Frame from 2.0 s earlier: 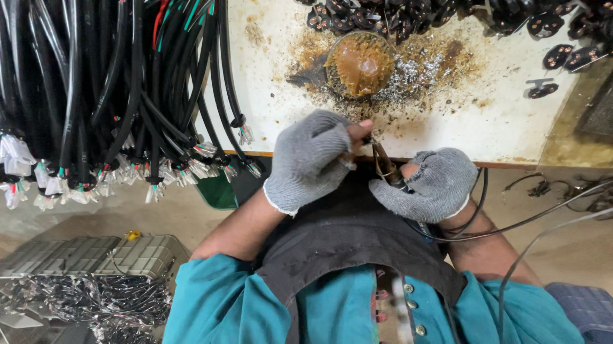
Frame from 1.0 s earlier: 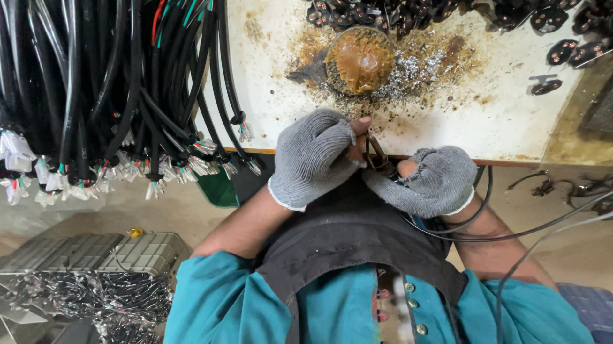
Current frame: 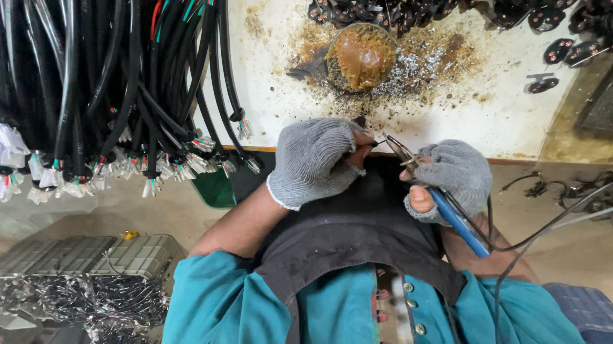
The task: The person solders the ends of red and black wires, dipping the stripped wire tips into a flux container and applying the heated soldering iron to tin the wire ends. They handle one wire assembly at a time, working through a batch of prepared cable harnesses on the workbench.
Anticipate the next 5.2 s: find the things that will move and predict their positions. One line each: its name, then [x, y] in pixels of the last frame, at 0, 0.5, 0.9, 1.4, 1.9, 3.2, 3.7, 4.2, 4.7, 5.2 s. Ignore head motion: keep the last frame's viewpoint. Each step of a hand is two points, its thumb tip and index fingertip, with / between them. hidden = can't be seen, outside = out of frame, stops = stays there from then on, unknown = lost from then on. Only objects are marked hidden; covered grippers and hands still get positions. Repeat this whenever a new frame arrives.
blue-handled soldering iron: [434, 192] [446, 179] [456, 166] [443, 155] [421, 154] [451, 179] [447, 181] [440, 164] [441, 166] [431, 146]
black cable with red and green wires: [225, 49] [225, 49] [225, 49] [225, 49] [230, 32] [362, 169] [365, 170] [357, 165] [355, 166] [303, 84]
black plug insert with metal pins: [372, 143] [366, 128] [371, 135] [371, 135] [373, 129] [372, 129] [372, 129] [372, 129] [372, 129] [373, 122]
left hand: [366, 147]/[362, 142] [370, 148]/[364, 147] [425, 337]/[469, 321] [427, 303]/[456, 298] [236, 63]/[208, 30] [358, 172]/[352, 168] [365, 182]/[358, 167] [358, 174]/[353, 166] [359, 173]/[355, 161] [330, 80]/[313, 79]
right hand: [406, 186]/[415, 180] [421, 166]/[429, 160] [420, 185]/[413, 160] [395, 151]/[403, 148] [375, 136]/[403, 137] [385, 176]/[394, 166] [385, 180]/[396, 170] [380, 169]/[392, 159] [381, 173]/[394, 161] [385, 135]/[408, 143]

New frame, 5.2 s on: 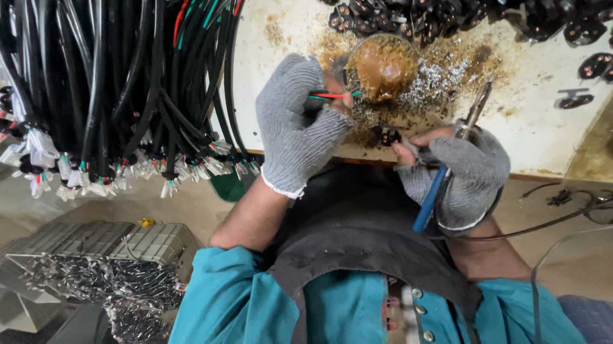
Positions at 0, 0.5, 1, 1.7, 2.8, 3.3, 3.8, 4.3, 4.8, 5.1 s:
blue-handled soldering iron: [448, 162] [432, 166] [458, 195] [427, 206] [419, 204] [421, 208] [419, 205] [444, 207] [459, 166] [450, 156]
black cable with red and green wires: [320, 97] [325, 97] [366, 156] [371, 152] [374, 153] stops
left hand: [348, 95]/[330, 94] [353, 93]/[335, 92] [367, 169]/[361, 153] [377, 163]/[365, 147] [379, 159]/[368, 150] [379, 160]/[367, 148] stops
right hand: [401, 148]/[424, 158] [389, 155]/[408, 159] [405, 201]/[420, 166] [399, 200]/[407, 185] [403, 195]/[406, 185] [403, 201]/[405, 188] [400, 201]/[398, 188] [407, 206]/[416, 192] [404, 161]/[416, 156] [398, 151]/[409, 147]

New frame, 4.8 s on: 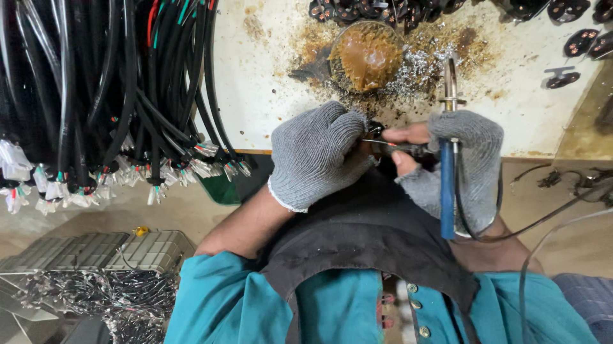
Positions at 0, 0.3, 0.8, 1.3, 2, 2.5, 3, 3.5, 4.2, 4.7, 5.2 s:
blue-handled soldering iron: [448, 149] [439, 141] [449, 146] [453, 153] [453, 163] [459, 155] [462, 170] [492, 142] [459, 170] [416, 165] [426, 149]
black cable with red and green wires: [368, 140] [369, 140] [368, 139] [368, 159] [374, 160] [375, 159] [373, 162] [322, 84] [349, 174] [371, 155] [372, 136]
black plug insert with metal pins: [374, 129] [372, 125] [374, 125] [365, 129] [368, 116] [359, 110] [356, 129] [312, 25] [379, 140] [375, 151] [372, 125]
left hand: [370, 146]/[359, 136] [370, 144]/[357, 134] [369, 143]/[358, 132] [359, 165]/[365, 151] [366, 169]/[364, 163] [373, 167]/[365, 162] [365, 165]/[348, 162] [343, 83]/[329, 83] [368, 191]/[353, 186] [372, 181]/[359, 167] [365, 152]/[361, 132]
right hand: [394, 148]/[405, 142] [387, 139]/[398, 134] [386, 162]/[434, 125] [395, 150]/[419, 129] [405, 159]/[401, 159] [394, 164]/[448, 135] [403, 161]/[413, 155] [418, 122]/[431, 129] [390, 168]/[400, 139] [391, 154]/[392, 153] [381, 140]/[392, 140]

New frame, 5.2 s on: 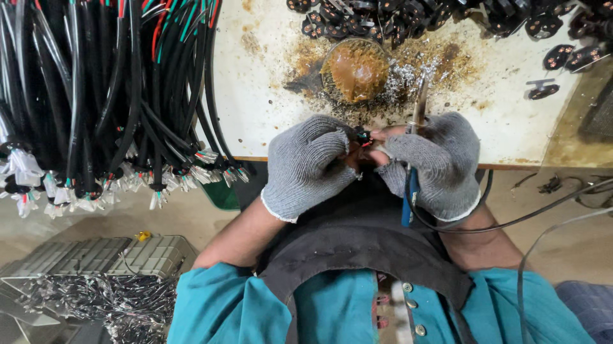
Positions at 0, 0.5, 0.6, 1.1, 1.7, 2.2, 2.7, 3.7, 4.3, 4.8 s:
blue-handled soldering iron: [413, 159] [410, 163] [410, 165] [410, 195] [404, 193] [408, 195] [404, 196] [420, 197] [407, 195] [408, 199]
right hand: [371, 150]/[381, 150] [373, 151]/[376, 144] [372, 156]/[376, 150] [384, 191]/[390, 179] [387, 199]/[383, 188] [387, 190]/[393, 180] [383, 192]/[391, 181] [396, 178]/[401, 168] [387, 189]/[390, 182] [386, 196]/[392, 185]

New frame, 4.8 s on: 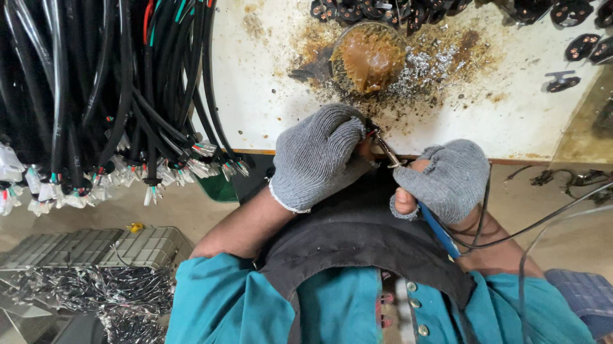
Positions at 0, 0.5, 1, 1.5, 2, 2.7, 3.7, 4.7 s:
blue-handled soldering iron: [415, 193] [417, 196] [415, 194] [415, 192] [413, 195] [446, 185] [466, 158] [431, 194]
right hand: [392, 190]/[399, 179] [392, 187]/[396, 178] [394, 190]/[396, 180] [391, 189]/[398, 176] [392, 192]/[400, 179] [415, 166]/[430, 156] [398, 145]/[417, 132] [399, 187]/[404, 169]

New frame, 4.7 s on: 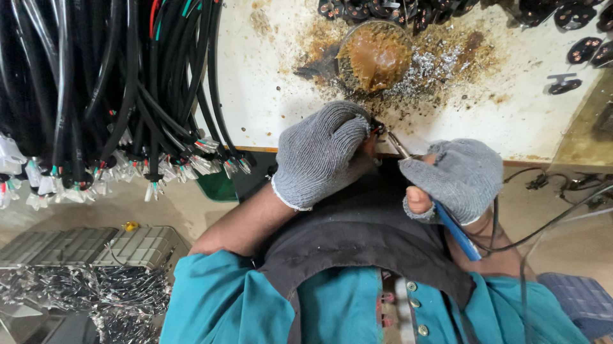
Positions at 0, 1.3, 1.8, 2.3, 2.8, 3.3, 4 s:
blue-handled soldering iron: [432, 194] [455, 161] [595, 136] [463, 176] [452, 161] [466, 167] [446, 162]
black cable with red and green wires: [371, 136] [315, 170] hidden hidden hidden hidden hidden
black plug insert with metal pins: [564, 85] [564, 85] [555, 96] [385, 154] [384, 158] [392, 152] [384, 147]
left hand: [370, 143]/[363, 135] [313, 182]/[306, 163] [460, 224]/[487, 208] [363, 164]/[367, 152] [362, 166]/[383, 147] [379, 156]/[379, 137] [367, 161]/[372, 147]
right hand: [400, 186]/[405, 169] [413, 134]/[420, 130] [549, 112]/[575, 111] [398, 161]/[417, 156] [390, 158]/[401, 150] [404, 154]/[413, 150] [392, 149]/[402, 142]

